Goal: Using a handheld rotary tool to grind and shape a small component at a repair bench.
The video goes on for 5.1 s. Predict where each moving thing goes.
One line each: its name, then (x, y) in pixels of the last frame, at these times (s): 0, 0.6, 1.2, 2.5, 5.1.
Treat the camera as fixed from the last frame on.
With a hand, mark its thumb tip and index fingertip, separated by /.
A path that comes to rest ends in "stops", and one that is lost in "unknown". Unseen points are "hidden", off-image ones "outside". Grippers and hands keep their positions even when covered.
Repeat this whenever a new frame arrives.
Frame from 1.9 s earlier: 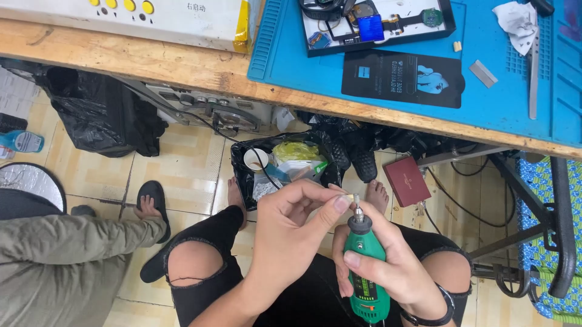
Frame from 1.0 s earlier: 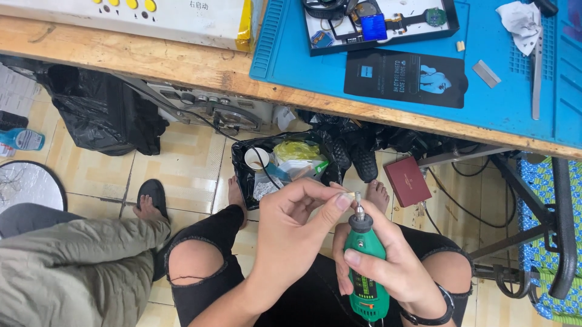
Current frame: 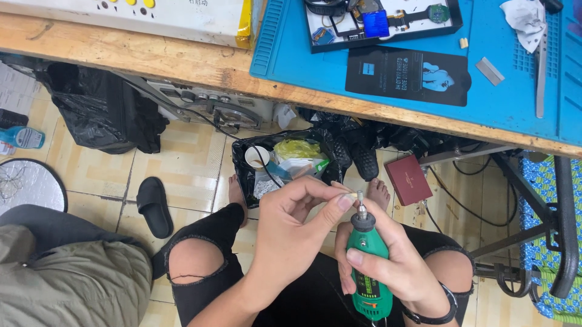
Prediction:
green rotary tool: (367, 265) (369, 267) (370, 266) (373, 270) (368, 229)
right hand: (346, 250)/(332, 192) (346, 250)/(331, 191) (347, 250)/(336, 186) (349, 252)/(338, 184) (339, 212)/(320, 175)

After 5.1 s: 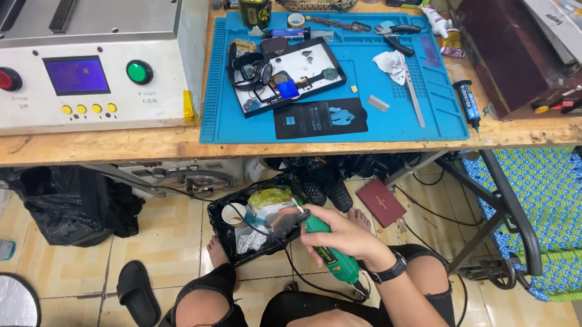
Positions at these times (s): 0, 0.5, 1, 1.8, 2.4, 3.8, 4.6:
green rotary tool: (328, 246) (320, 234) (334, 248) (338, 256) (322, 267) stops
small cream-gold component: hidden (329, 269) (313, 242) (295, 211) (295, 220) stops
right hand: (300, 237)/(279, 210) (299, 237)/(282, 214) (307, 241)/(289, 216) (314, 246)/(296, 186) (301, 261)/(279, 212) (299, 268)/(279, 215) (296, 266)/(277, 213)

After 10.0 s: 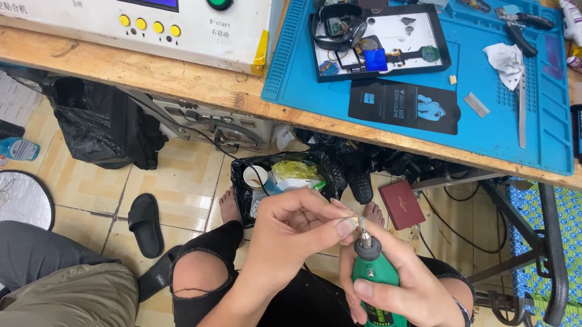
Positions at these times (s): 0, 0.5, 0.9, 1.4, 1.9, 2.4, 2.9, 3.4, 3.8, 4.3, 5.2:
green rotary tool: (376, 282) (375, 282) (375, 282) (375, 280) (376, 280) (375, 281) (375, 280) (375, 281) (376, 282) (377, 281) (413, 248)
small cream-gold component: (355, 220) (353, 219) (354, 219) (353, 221) (354, 221) (354, 221) (354, 221) (353, 218) (354, 222) (353, 223) (370, 213)
left hand: (348, 225)/(343, 217) (348, 225)/(343, 216) (349, 226)/(344, 217) (346, 226)/(343, 218) (346, 226)/(344, 218) (347, 227)/(342, 219) (347, 228)/(342, 219) (347, 224)/(341, 217) (348, 227)/(340, 221) (347, 229)/(340, 220) (359, 218)/(361, 210)
right hand: (353, 277)/(331, 202) (352, 275)/(333, 201) (351, 277)/(331, 201) (351, 274)/(329, 198) (353, 275)/(330, 199) (352, 276)/(329, 200) (351, 274)/(330, 200) (351, 277)/(332, 201) (353, 279)/(328, 202) (352, 277)/(331, 200) (396, 228)/(390, 201)

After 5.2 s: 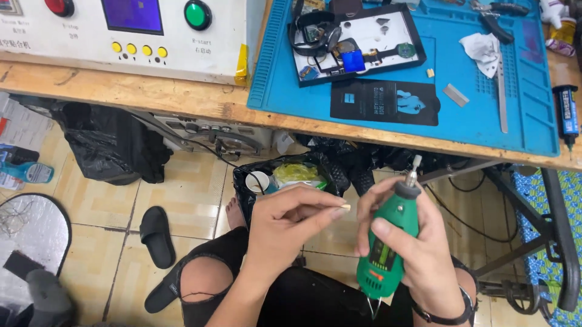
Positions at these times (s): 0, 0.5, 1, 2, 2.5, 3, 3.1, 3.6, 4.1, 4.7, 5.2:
green rotary tool: (390, 238) (389, 233) (364, 236) (358, 238) (368, 250) (411, 287) (390, 284) (364, 282) (371, 279) stops
small cream-gold component: (346, 207) (363, 209) hidden hidden hidden (342, 104) stops
small cream-gold component: (430, 73) (430, 73) (430, 73) (452, 81) (468, 88) (349, 203) (341, 204) (340, 211) (350, 208) stops
left hand: (340, 213)/(341, 206) (356, 220)/(361, 193) (347, 137)/(352, 125) (444, 73)/(430, 71) (483, 99)/(483, 103) (346, 211)/(345, 197) (341, 213)/(339, 200) (330, 217)/(332, 205) (344, 217)/(340, 206) stops
right hand: (372, 219)/(368, 195) (367, 210)/(373, 187) (333, 218)/(336, 194) (339, 219)/(339, 195) (338, 236)/(334, 224) (392, 263)/(357, 183) (370, 266)/(344, 191) (343, 263)/(328, 196) (347, 261)/(329, 198) (350, 262)/(334, 194) (352, 264)/(337, 196)

